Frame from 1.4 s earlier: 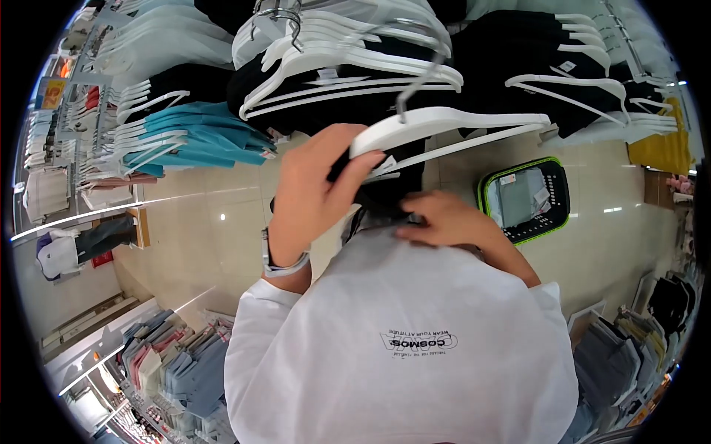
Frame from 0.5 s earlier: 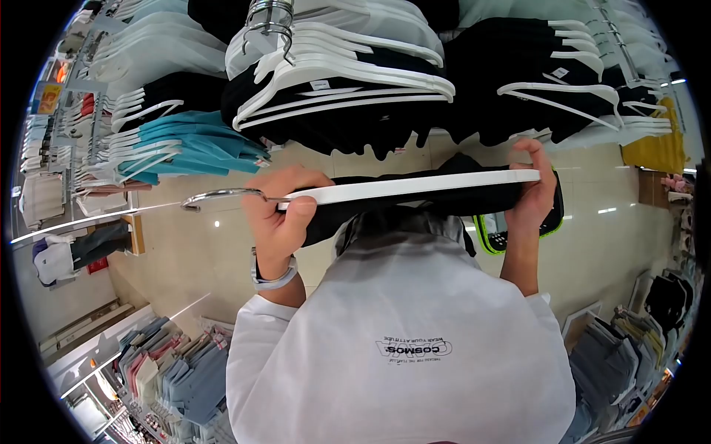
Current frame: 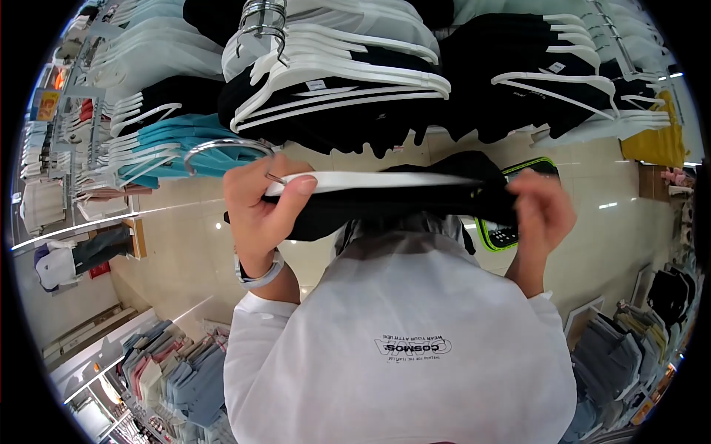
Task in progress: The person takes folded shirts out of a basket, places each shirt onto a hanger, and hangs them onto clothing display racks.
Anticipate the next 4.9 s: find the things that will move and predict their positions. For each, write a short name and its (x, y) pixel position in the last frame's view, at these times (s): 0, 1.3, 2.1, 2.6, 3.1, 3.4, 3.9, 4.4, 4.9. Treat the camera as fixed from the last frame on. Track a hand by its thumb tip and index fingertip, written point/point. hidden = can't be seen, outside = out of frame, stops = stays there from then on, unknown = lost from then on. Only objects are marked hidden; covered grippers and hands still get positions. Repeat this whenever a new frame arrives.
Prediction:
white hanger: (344, 181) (431, 96) (402, 143) (400, 139) (399, 139) (411, 127) (463, 142) (489, 115) (387, 65)
black T-shirt: (405, 200) (402, 153) (399, 170) (393, 167) (393, 167) (400, 163) (455, 175) (497, 180) (451, 115)
bunch of empty white hangers: (328, 82) (328, 82) (328, 82) (328, 82) (328, 82) (328, 82) (321, 101) (276, 113) (318, 118)
left hand: (311, 174)/(302, 177) (277, 167)/(283, 149) (327, 185)/(306, 174) (322, 168)/(310, 159) (323, 151)/(320, 144) (299, 128)/(292, 114) (269, 99)/(256, 100) (237, 108)/(233, 106) (270, 118)/(266, 120)
right hand: (523, 198)/(516, 179) (512, 144)/(519, 132) (490, 160)/(504, 148) (474, 158)/(481, 143) (478, 158)/(492, 148) (497, 174)/(522, 172) (534, 193)/(556, 200) (571, 183)/(593, 197) (499, 114)/(523, 125)

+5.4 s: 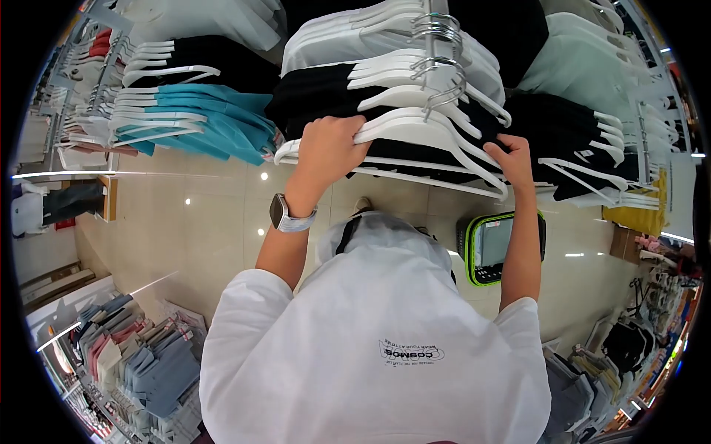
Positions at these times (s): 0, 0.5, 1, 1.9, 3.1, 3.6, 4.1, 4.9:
black T-shirt: (417, 139) (395, 137) (389, 139) (374, 147) (383, 136) stops
bunch of empty white hangers: (405, 144) (417, 121) stops
sage green T-shirt: (493, 244) (493, 244) (493, 244) (493, 244) (493, 244) (488, 242) (510, 253) (519, 267)
left hand: (370, 133)/(358, 136) (318, 99)/(316, 87) (296, 128)/(292, 119) (272, 112)/(266, 113) (497, 266)/(493, 264) (487, 252)/(483, 247) (508, 255)/(506, 256) (526, 275)/(527, 266)
right hand: (484, 145)/(502, 156) (507, 141)/(500, 142) (511, 157)/(502, 152) (495, 168)/(500, 160) (492, 273)/(487, 272) (481, 260)/(483, 267) (514, 263)/(514, 263) (554, 268)/(552, 257)

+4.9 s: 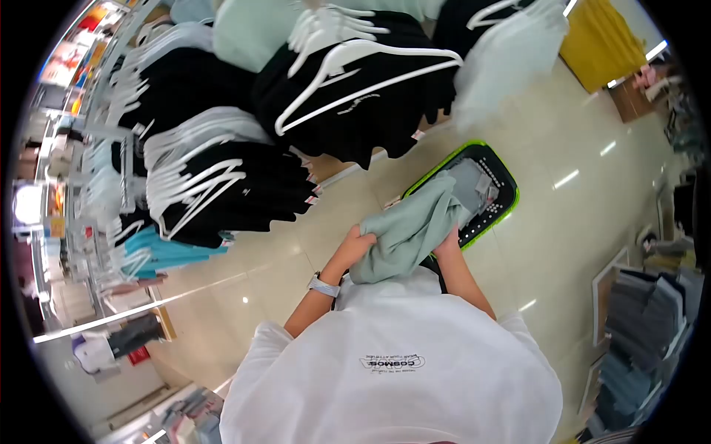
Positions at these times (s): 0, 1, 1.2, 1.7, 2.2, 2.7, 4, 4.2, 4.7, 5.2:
black basket with green rim and handle: (464, 198) (464, 198) (464, 198) (464, 198) (464, 198) (458, 201) (486, 183) (500, 175) (533, 159) (552, 133)
sage green T-shirt: (409, 228) (393, 247) (402, 236) (420, 237) (459, 135) stops
left hand: (376, 241)/(384, 227) (356, 237)/(350, 226) (375, 225)/(385, 224) (413, 222)/(424, 228) (432, 214)/(435, 216) (411, 215)/(407, 215) (469, 156)/(465, 158) (488, 146)/(485, 147) (528, 132)/(526, 133) (549, 117)/(551, 120)
right hand: (449, 203)/(435, 193) (428, 238)/(409, 231) (412, 236)/(397, 231) (433, 232)/(421, 227) (454, 236)/(452, 240) (444, 248)/(436, 254) (501, 213)/(497, 221) (517, 204)/(514, 207) (556, 180)/(557, 183) (582, 148)/(585, 150)

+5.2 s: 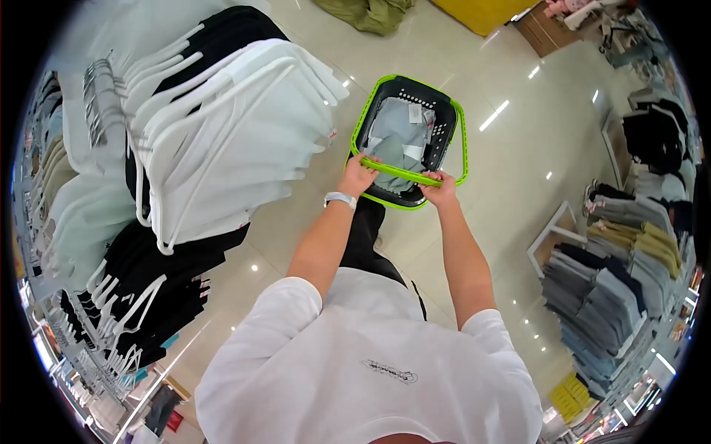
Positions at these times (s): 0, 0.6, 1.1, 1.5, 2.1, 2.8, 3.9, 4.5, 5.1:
black basket with green rim and handle: (405, 141) (393, 60) (348, 19) (316, 12) outside (228, 4) (173, 65) (149, 100) (132, 133)
left hand: (365, 154)/(368, 158) (381, 80)/(387, 81) (333, 29)/(340, 29) (305, 22)/(311, 24) (261, 9)/(267, 9) (229, 7)/(232, 7) (176, 67)/(178, 65) (151, 106)/(153, 104) (135, 136)/(136, 134)
right hand: (439, 172)/(441, 179) (445, 68)/(448, 68) (384, 4)/(388, 3) outside outside outside (174, 47)/(173, 45) (148, 86)/(146, 83) (132, 117)/(131, 116)

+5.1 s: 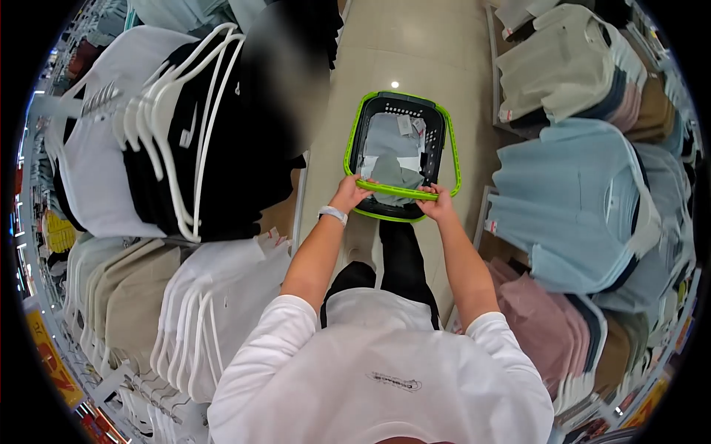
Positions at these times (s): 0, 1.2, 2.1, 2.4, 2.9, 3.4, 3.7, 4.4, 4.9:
black basket with green rim and handle: (397, 154) outside outside outside outside stops
sage green T-shirt: (394, 178) (394, 178) (394, 178) (394, 178) (394, 178) outside outside outside outside
left hand: (360, 173)/(367, 175) outside outside outside outside outside outside outside outside
right hand: (432, 183)/(434, 190) outside outside outside outside outside outside outside outside

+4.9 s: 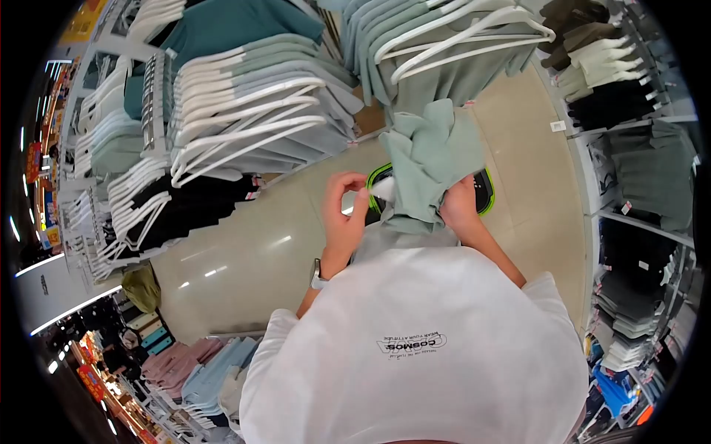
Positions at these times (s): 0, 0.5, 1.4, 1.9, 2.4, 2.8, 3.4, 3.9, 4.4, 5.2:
sage green T-shirt: (430, 164) (417, 183) (406, 201) (391, 219) (402, 209) (396, 212) (406, 197) (414, 153) (430, 208) (432, 244)
left hand: (370, 195)/(363, 176) (384, 203)/(379, 190) (383, 213)/(391, 179) (378, 220)/(397, 189) (421, 239)/(423, 236) (428, 244)/(418, 244) (321, 175)/(324, 174) (278, 87)/(286, 86) (361, 201)/(376, 188) (427, 245)/(440, 242)
right hand: (440, 165)/(439, 145) (432, 177)/(434, 156) (411, 220)/(395, 194) (410, 224)/(397, 203) (419, 227)/(414, 215) (430, 211)/(411, 226) (506, 155)/(495, 171) (524, 101)/(527, 121) (489, 223)/(474, 225) (457, 203)/(428, 222)

